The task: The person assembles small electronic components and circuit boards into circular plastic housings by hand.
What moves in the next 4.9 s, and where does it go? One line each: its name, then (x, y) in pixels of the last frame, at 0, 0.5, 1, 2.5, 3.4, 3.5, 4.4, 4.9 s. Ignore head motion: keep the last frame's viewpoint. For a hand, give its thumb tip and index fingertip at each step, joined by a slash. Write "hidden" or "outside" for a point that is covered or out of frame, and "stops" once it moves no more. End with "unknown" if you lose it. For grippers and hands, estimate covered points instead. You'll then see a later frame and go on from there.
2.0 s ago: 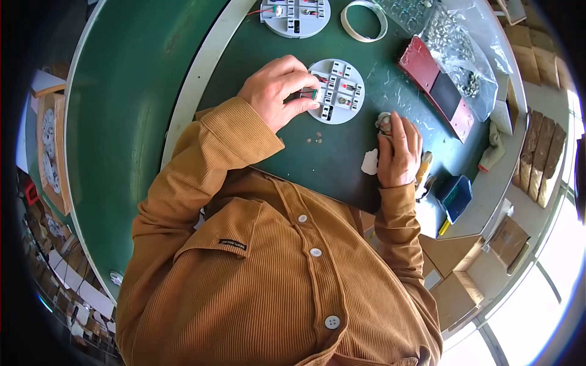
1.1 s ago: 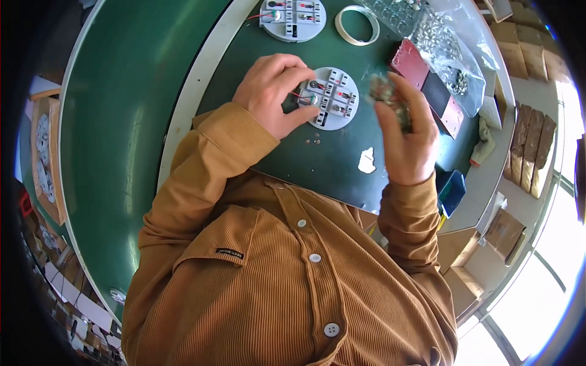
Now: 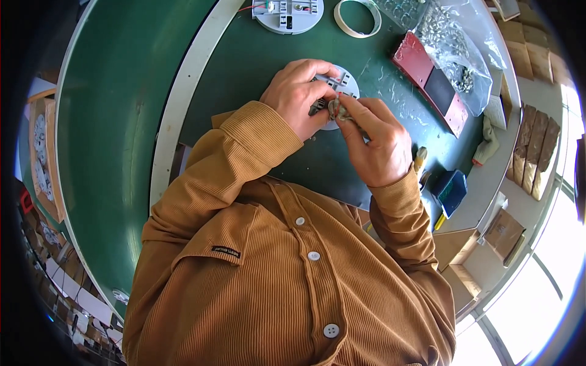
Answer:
round grey plastic housing: (333, 93) (332, 99) hidden (335, 94) (391, 141) (387, 142) (315, 81) (320, 89)
glue tube with yellow nozzle: (343, 113) (340, 113) (378, 126) (395, 103) (401, 140) stops
small circuit board component with red wires: hidden hidden hidden hidden (356, 170) (353, 170) (325, 111) (327, 119)
left hand: (326, 107)/(327, 103) (326, 114)/(330, 104) (329, 116)/(335, 104) (326, 118)/(339, 86) (351, 156)/(365, 130) (351, 156)/(366, 133) (290, 40)/(299, 62) (293, 44)/(300, 70)
right hand: (348, 125)/(344, 102) (350, 132)/(345, 111) (361, 120)/(362, 98) (379, 117)/(396, 92) (396, 189)/(403, 78) (394, 190)/(400, 80) (355, 104)/(349, 94) (355, 104)/(347, 97)

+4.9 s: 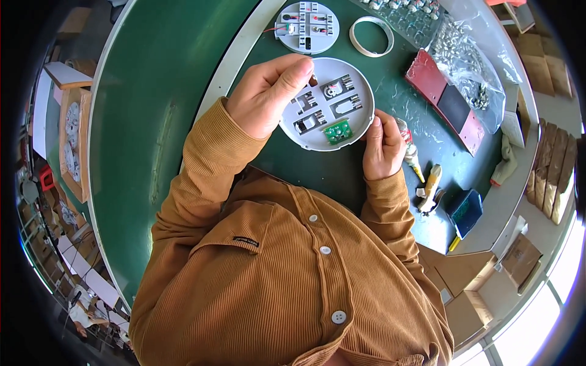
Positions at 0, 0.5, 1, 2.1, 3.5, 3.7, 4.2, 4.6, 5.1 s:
round grey plastic housing: (327, 104) (328, 106) (329, 110) (125, 161) stops
round grey plastic housing: (307, 27) (307, 27) (307, 27) (311, 31) (340, 119) (323, 144) (330, 157) (333, 134) (325, 145)
left hand: (307, 64)/(315, 88) (308, 67)/(316, 88) (311, 67)/(321, 89) (315, 43)/(313, 26) (327, 141)/(328, 127) (319, 149)/(323, 135) (325, 170)/(325, 156) (313, 150)/(304, 138) (320, 144)/(317, 140)
right hand: (371, 121)/(364, 114) (372, 120)/(366, 113) (373, 120)/(366, 114) (358, 121)/(356, 110) (377, 139)/(345, 60) (380, 127)/(319, 81) (365, 138)/(321, 94) (363, 152)/(344, 76) (346, 149)/(327, 90)

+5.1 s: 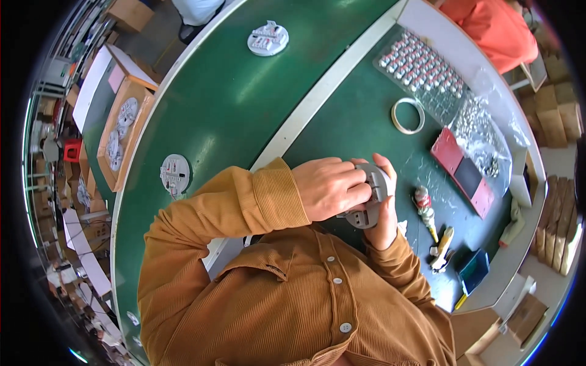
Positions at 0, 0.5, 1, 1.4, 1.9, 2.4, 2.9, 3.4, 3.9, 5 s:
round grey plastic housing: (368, 196) (378, 185) (388, 183) (356, 174) (397, 185) (394, 174) (397, 140) (363, 71) (329, 68) (422, 163)
round grey plastic housing: (268, 39) (268, 39) (268, 39) (268, 39) (268, 39) (268, 39) (231, 72) (226, 76) (226, 88) (354, 165)
left hand: (361, 196)/(360, 192) (373, 186)/(368, 181) (371, 191)/(369, 188) (365, 185)/(367, 185) (388, 201)/(401, 182) (377, 196)/(386, 166) (249, 76)/(243, 58) (239, 76)/(228, 62) (239, 91)/(219, 75) (358, 183)/(365, 158)
right hand: (383, 200)/(371, 155) (404, 183)/(388, 146) (393, 189)/(402, 149) (385, 178)/(381, 151) (439, 187)/(419, 150) (435, 175)/(408, 147) (433, 158)/(408, 147) (421, 150)/(423, 138) (339, 52)/(342, 40) (419, 183)/(429, 169)

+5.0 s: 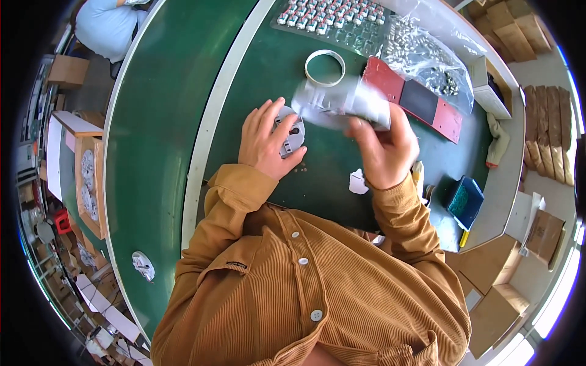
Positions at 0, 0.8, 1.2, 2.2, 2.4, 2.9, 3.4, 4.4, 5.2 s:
round grey plastic housing: (341, 103) (314, 103) (307, 102) (300, 106) (298, 108) (295, 110) (294, 111) (293, 108) (134, 117)
round grey plastic housing: (287, 132) (272, 143) stops
left hand: (299, 148)/(294, 121) (298, 151)/(295, 123) (299, 153)/(296, 125) (264, 104)/(281, 97) (263, 108)/(280, 100) (260, 111)/(277, 102) (260, 112)/(276, 103) (255, 110)/(274, 102) (142, 131)/(131, 120)
right hand: (351, 126)/(357, 106) (321, 141)/(326, 106) (316, 139)/(321, 104) (318, 140)/(321, 112) (317, 142)/(320, 114) (315, 145)/(318, 117) (315, 146)/(318, 116) (310, 147)/(314, 117) (314, 140)/(320, 116)

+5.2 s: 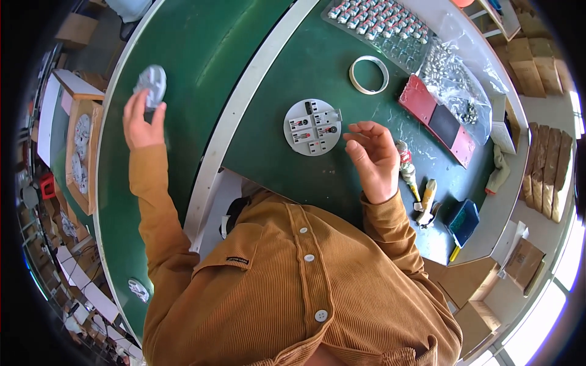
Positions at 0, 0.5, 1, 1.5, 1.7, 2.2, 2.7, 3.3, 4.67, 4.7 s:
round grey plastic housing: (151, 87) (130, 206) stops
round grey plastic housing: (312, 127) (312, 132) (316, 143) (317, 137) (318, 138) (315, 135) (313, 123) (313, 125) (312, 111) (310, 110)
glue tube with yellow nozzle: (407, 167) (407, 167) (407, 167) (407, 167) (407, 167) (407, 167) (407, 167) (407, 167) (295, 126) (294, 125)
small circuit board component with red wires: hidden hidden hidden hidden hidden (328, 142) (299, 133) (295, 127) hidden hidden
left hand: (154, 104)/(144, 90) (312, 135)/(324, 102) (300, 128)/(294, 118) (301, 123)/(304, 115) (301, 127)/(305, 115) (302, 162)/(308, 102) (305, 155)/(302, 94) (300, 145)/(300, 107) (288, 134)/(291, 113) (287, 134)/(291, 113)
right hand: (347, 147)/(356, 123) (329, 167)/(343, 135) (323, 158)/(329, 118) (383, 40)/(394, 40) (384, 38)/(394, 38) (329, 152)/(324, 130) (305, 142)/(296, 126) (375, 153)/(382, 131) (301, 141)/(301, 121) (302, 140)/(301, 121)

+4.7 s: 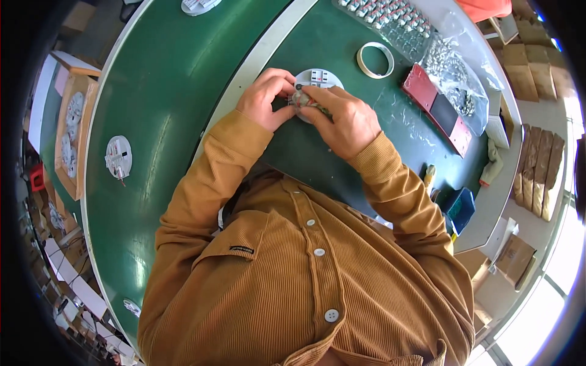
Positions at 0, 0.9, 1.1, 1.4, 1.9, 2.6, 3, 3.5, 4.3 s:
round grey plastic housing: (317, 92) (337, 117) (337, 117) (337, 117) (342, 116) (344, 116) (345, 119) (348, 115) (350, 129)
round grey plastic housing: (201, 5) (182, 19) (187, 18) (316, 45) stops
glue tube with yellow nozzle: (307, 102) (410, 149) (410, 149) (410, 149) (405, 146) (398, 142) (401, 137) (352, 127) hidden
left hand: (292, 116)/(298, 93) (193, 30)/(168, 7) (203, 25)/(182, 7) (315, 65)/(313, 24) (331, 140)/(342, 103) (343, 134)/(352, 112) (343, 132)/(347, 126) (342, 135)/(351, 114) (350, 154)/(354, 104)
right hand: (310, 120)/(310, 101) (414, 134)/(421, 120) (451, 103)/(456, 101) (450, 98)/(456, 94) (390, 132)/(389, 123) (382, 148)/(389, 124) (387, 146)/(395, 129) (356, 143)/(353, 123) (366, 146)/(370, 119)

